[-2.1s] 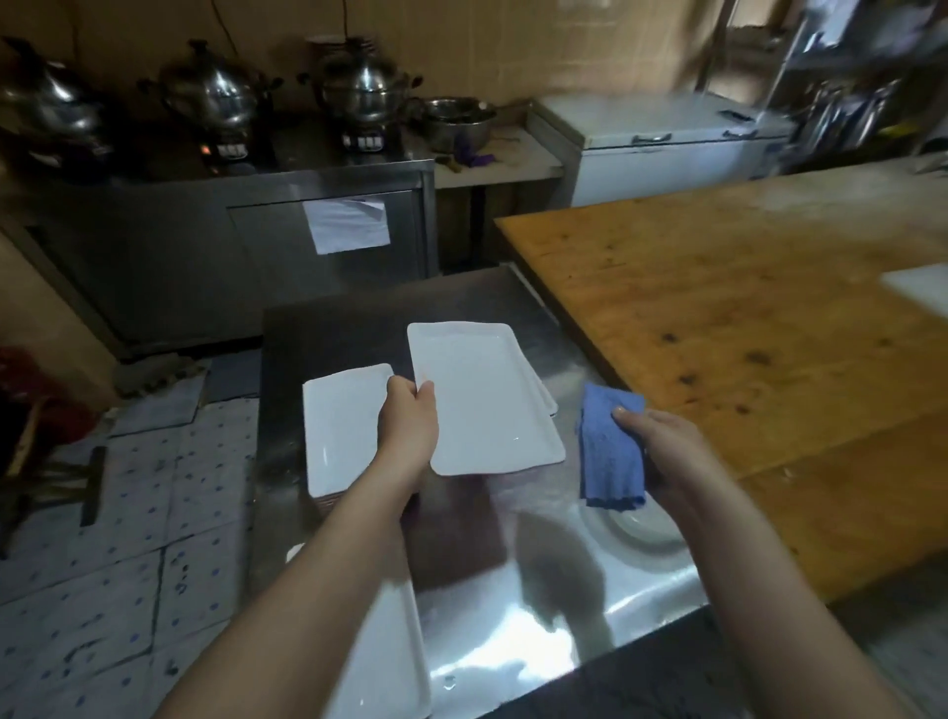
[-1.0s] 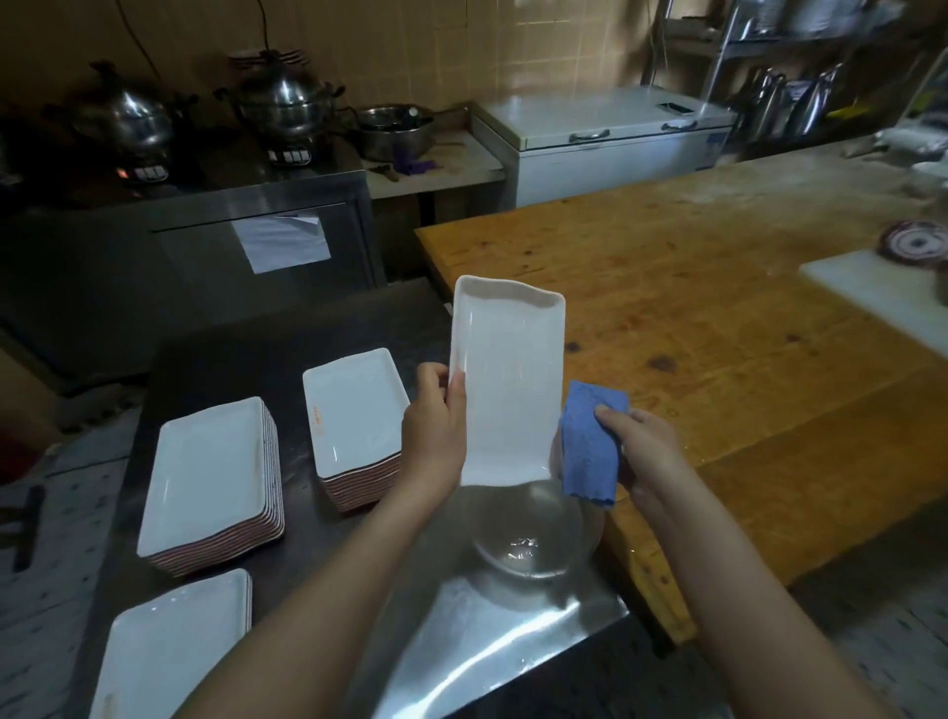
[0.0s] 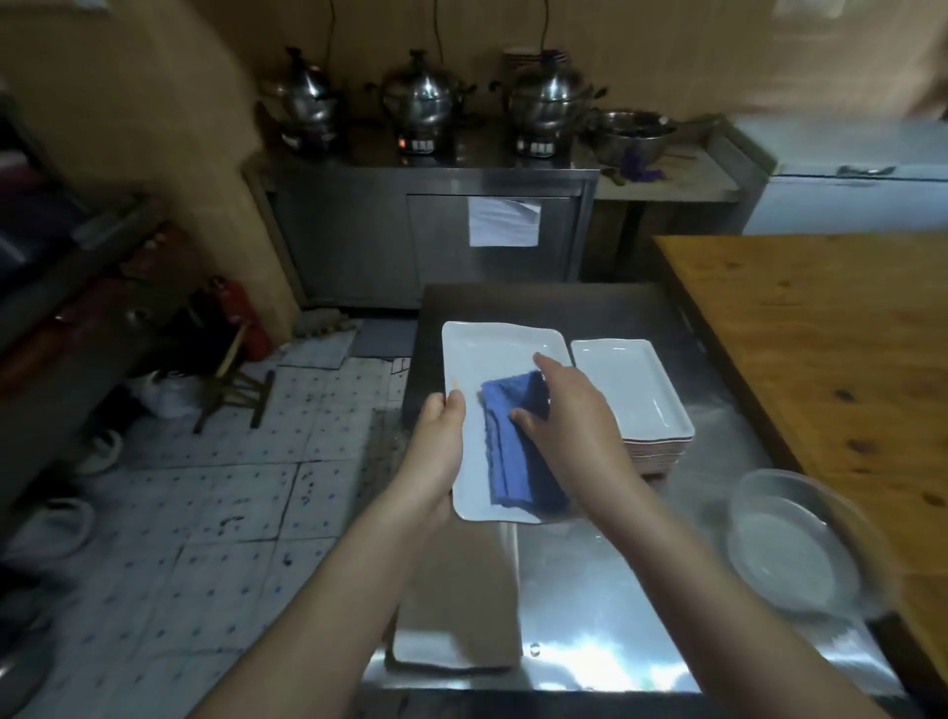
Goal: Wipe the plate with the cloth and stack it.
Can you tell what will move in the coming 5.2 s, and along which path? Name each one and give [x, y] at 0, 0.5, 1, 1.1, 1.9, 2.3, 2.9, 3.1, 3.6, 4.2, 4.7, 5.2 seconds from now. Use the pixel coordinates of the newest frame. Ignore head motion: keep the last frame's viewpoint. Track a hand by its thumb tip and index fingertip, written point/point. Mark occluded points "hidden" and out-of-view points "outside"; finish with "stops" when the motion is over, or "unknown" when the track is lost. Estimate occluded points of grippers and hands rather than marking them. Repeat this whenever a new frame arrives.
blue cloth: [514, 442] [396, 370] [388, 374] [420, 358] [395, 371] [429, 427] [412, 379] [430, 420] [392, 443] [404, 428] [431, 456] [484, 548]
white rectangular plate: [508, 420] [476, 443] [469, 443] [476, 448] [475, 432] [430, 412] [462, 434] [442, 426] [449, 447] [467, 473] [473, 492] [489, 514]
left hand: [456, 388]/[476, 397] [379, 399]/[407, 392] [375, 400]/[411, 405] [379, 401]/[405, 422] [373, 393]/[405, 395] [336, 379]/[370, 394] [369, 393]/[399, 401] [350, 388]/[383, 403] [354, 411]/[385, 421] [368, 438]/[397, 454] [380, 467]/[414, 469] [405, 506]/[439, 504]
right hand: [512, 404]/[532, 353] [400, 389]/[403, 340] [395, 397]/[395, 345] [430, 369]/[430, 322] [389, 395]/[406, 344] [435, 446]/[446, 386] [416, 403]/[427, 345] [426, 454]/[439, 391] [391, 484]/[400, 421] [407, 456]/[416, 400] [440, 469]/[442, 417] [481, 533]/[493, 498]

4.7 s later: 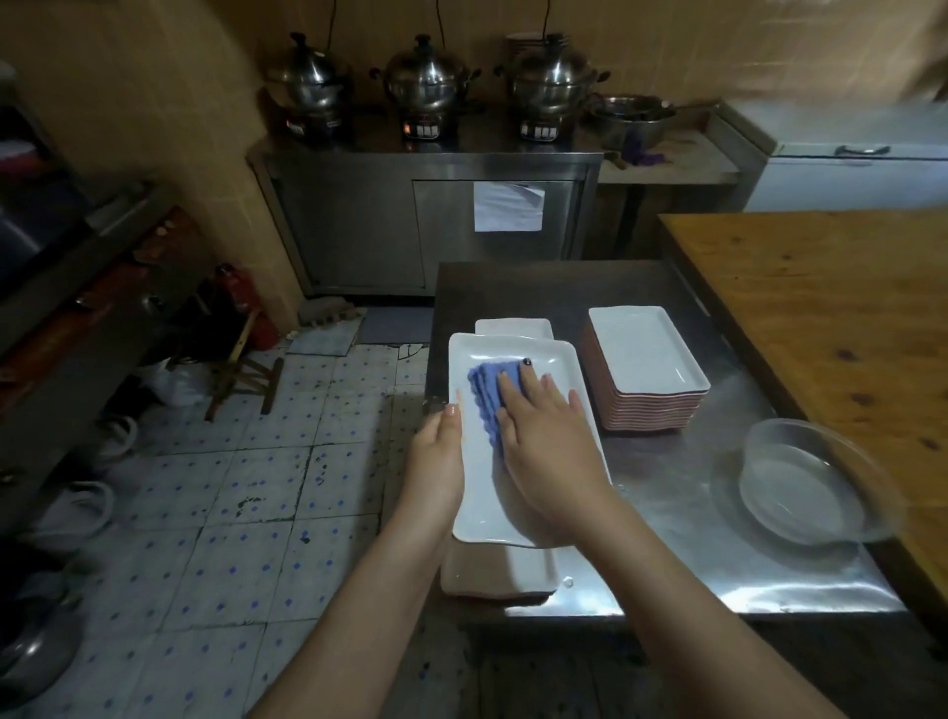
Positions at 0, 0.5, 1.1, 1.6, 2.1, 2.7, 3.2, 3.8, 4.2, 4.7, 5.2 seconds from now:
blue cloth: [493, 394] [547, 473] [574, 497] [556, 513] [538, 503] [538, 407] [550, 364] [569, 341] [508, 398] [474, 416] [514, 376]
white rectangular plate: [521, 437] [536, 455] [507, 508] [495, 511] [496, 522] [494, 547] stops
white rectangular plate: [512, 328] [512, 328] [512, 328] [512, 328] [512, 328] [512, 328] [514, 333] [512, 314] [508, 351] [523, 410] [575, 372]
left hand: [452, 400]/[481, 404] [480, 431]/[506, 433] [456, 485]/[469, 502] [443, 487]/[449, 516] [452, 494]/[440, 528] [473, 374]/[463, 390] [474, 356]/[470, 362] [462, 330]/[457, 336] [465, 349]/[481, 358] [451, 368]/[481, 381] [484, 344]/[514, 359]
right hand: [504, 404]/[501, 361] [545, 459]/[552, 431] [581, 447]/[576, 448] [558, 472]/[551, 478] [538, 468]/[533, 477] [534, 384]/[536, 387] [547, 342]/[548, 344] [566, 315]/[558, 315] [496, 361]/[506, 346] [474, 409]/[472, 361] [521, 393]/[518, 343]

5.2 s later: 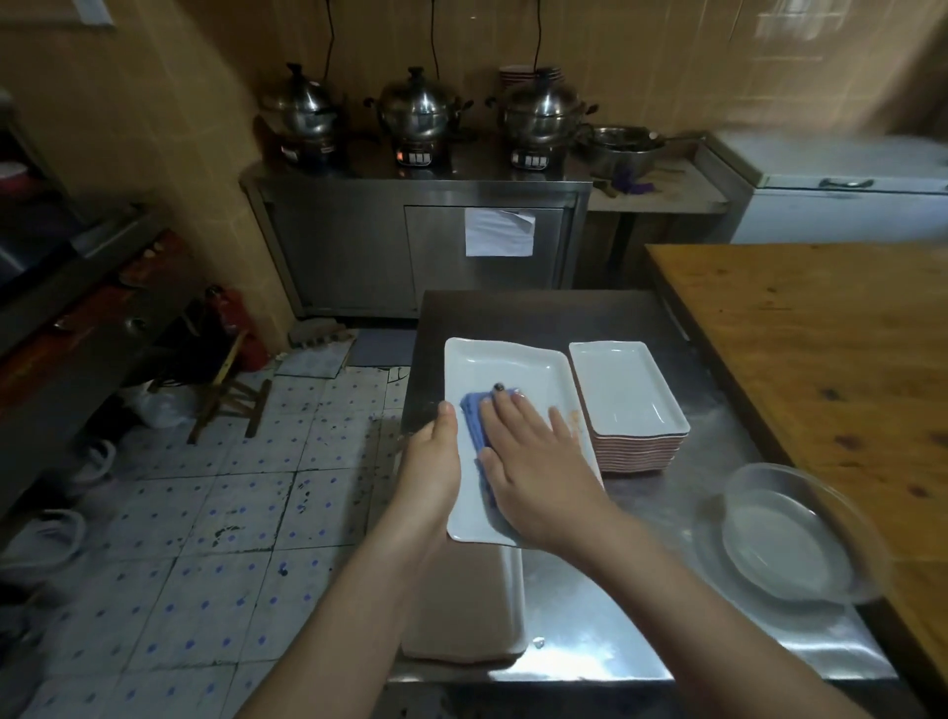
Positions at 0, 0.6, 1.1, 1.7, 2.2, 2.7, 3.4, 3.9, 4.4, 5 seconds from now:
blue cloth: [477, 424] [558, 392] [488, 413] [535, 415] [539, 388] [544, 382] [494, 419] [501, 444] [501, 498] [501, 546]
white rectangular plate: [518, 440] [551, 427] [541, 414] [522, 430] [545, 436] [540, 421] [533, 418] [509, 435] [474, 485] [455, 558]
left hand: [444, 393]/[477, 407] [480, 389]/[513, 419] [461, 380]/[497, 397] [451, 395]/[486, 418] [473, 399]/[507, 424] [471, 387]/[504, 411] [453, 386]/[488, 404] [436, 402]/[473, 425] [407, 454]/[438, 468] [404, 522]/[415, 549]
right hand: [482, 443]/[482, 388] [567, 395]/[566, 355] [479, 447]/[477, 389] [532, 432]/[541, 377] [540, 408]/[543, 363] [546, 404]/[549, 356] [496, 451]/[486, 398] [520, 442]/[509, 439] [491, 457]/[495, 452] [488, 504]/[498, 513]

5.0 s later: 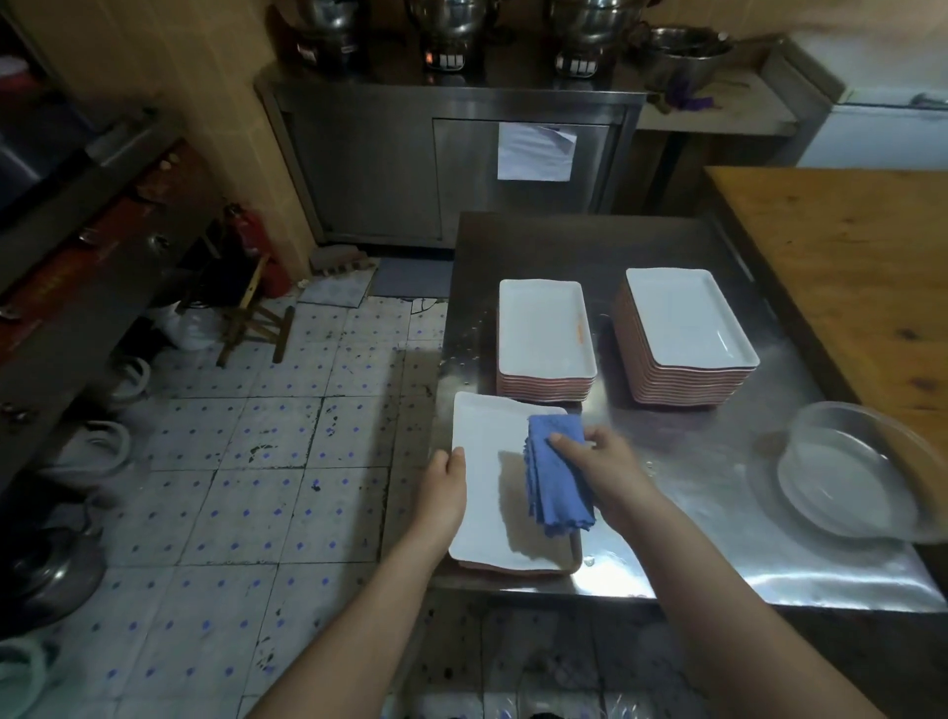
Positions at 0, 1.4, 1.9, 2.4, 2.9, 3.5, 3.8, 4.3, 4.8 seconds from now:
blue cloth: [558, 473] [598, 368] [623, 359] [702, 337] [940, 412] outside [823, 347] [564, 311] [487, 266]
white rectangular plate: [544, 328] [576, 293] [574, 283] [648, 228] [926, 244] outside [858, 292] [582, 243] [497, 228]
left hand: [456, 445]/[466, 472] [505, 336]/[496, 343] [485, 321]/[490, 334] [571, 263]/[577, 276] [788, 272]/[793, 286] [872, 309]/[869, 317] [737, 315]/[740, 322] [507, 269]/[513, 285] [440, 276]/[465, 279]
right hand: [546, 431]/[555, 441] [592, 337]/[600, 348] [620, 326]/[624, 338] [706, 301]/[709, 316] outside outside [828, 316]/[821, 317] [577, 275]/[580, 232] [491, 238]/[495, 204]

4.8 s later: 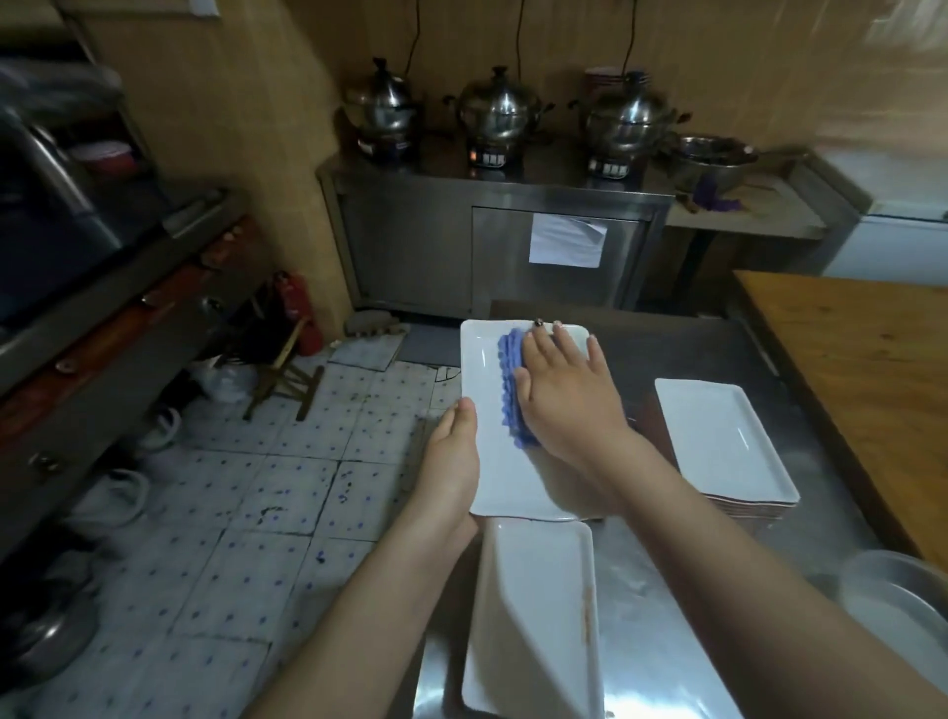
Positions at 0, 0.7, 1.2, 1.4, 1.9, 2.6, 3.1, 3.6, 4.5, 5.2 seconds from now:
blue cloth: [515, 385] [541, 374] [544, 388] [541, 410] [494, 328] [486, 430] [527, 414] [512, 420] [527, 426] [604, 493]
white rectangular plate: [530, 420] [523, 404] [520, 395] [522, 397] [546, 408] [538, 390] [535, 400] [546, 417] [584, 453] [616, 504]
left hand: [469, 401]/[493, 401] [451, 379]/[477, 382] [460, 370]/[487, 375] [465, 377]/[493, 379] [481, 383]/[490, 386] [469, 375]/[498, 384] [476, 379]/[502, 381] [483, 386]/[507, 389] [507, 421]/[539, 421] [536, 467]/[570, 468]
right hand: [521, 362]/[527, 325] [545, 362]/[551, 321] [545, 383]/[560, 339] [543, 405]/[560, 358] [498, 344]/[491, 305] [489, 429]/[489, 373] [521, 420]/[533, 365] [506, 453]/[516, 390] [524, 455]/[529, 392] [595, 531]/[601, 457]

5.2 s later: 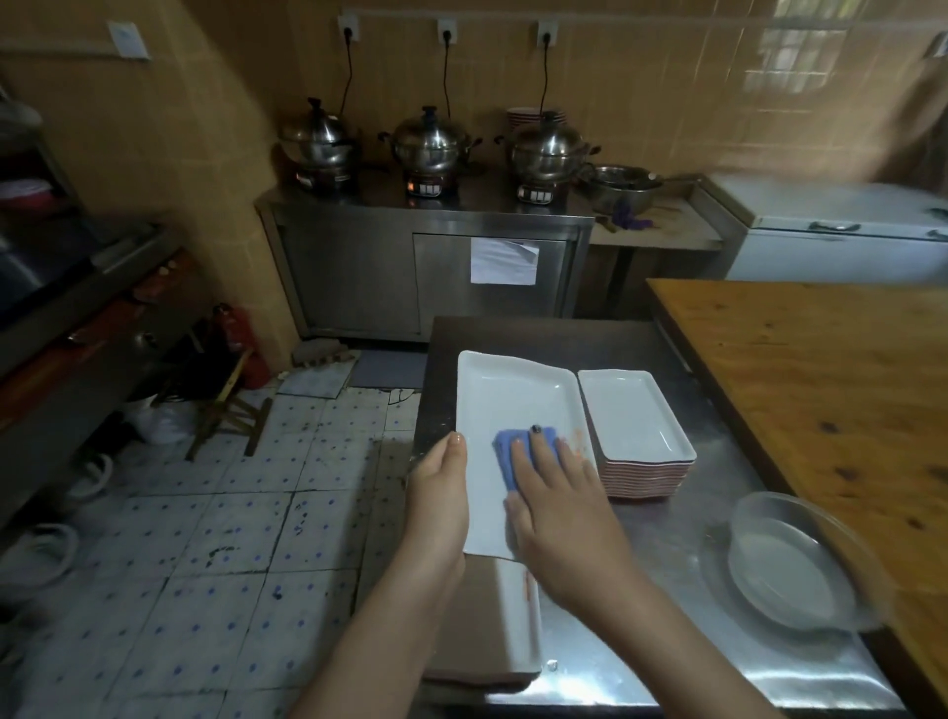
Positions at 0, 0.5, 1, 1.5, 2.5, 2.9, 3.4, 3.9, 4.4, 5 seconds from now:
blue cloth: [518, 452] [522, 441] [518, 491] [531, 545] [525, 527] [531, 464] [562, 456] [606, 444] [828, 496] [937, 565]
white rectangular plate: [523, 454] [518, 457] [498, 505] [480, 575] [475, 572] [488, 516] stops
white rectangular plate: hidden hidden [498, 415] [498, 415] [498, 415] [498, 415] [487, 397] [527, 377] [739, 383] [915, 432]
left hand: [459, 434]/[488, 433] [456, 434]/[489, 436] [439, 483]/[467, 485] [431, 558]/[436, 577] [437, 512]/[419, 534] [472, 426]/[455, 437] [448, 417]/[448, 419] [484, 393]/[484, 399] [660, 380]/[655, 386] [804, 431]/[793, 421]
right hand: [512, 483]/[515, 424] [527, 439]/[531, 435] [515, 460]/[515, 461] [524, 508]/[527, 519] [516, 495]/[521, 505] [524, 441]/[531, 446] [557, 432]/[563, 440] [603, 417]/[606, 430] [828, 465]/[828, 477] [936, 529]/[941, 543]

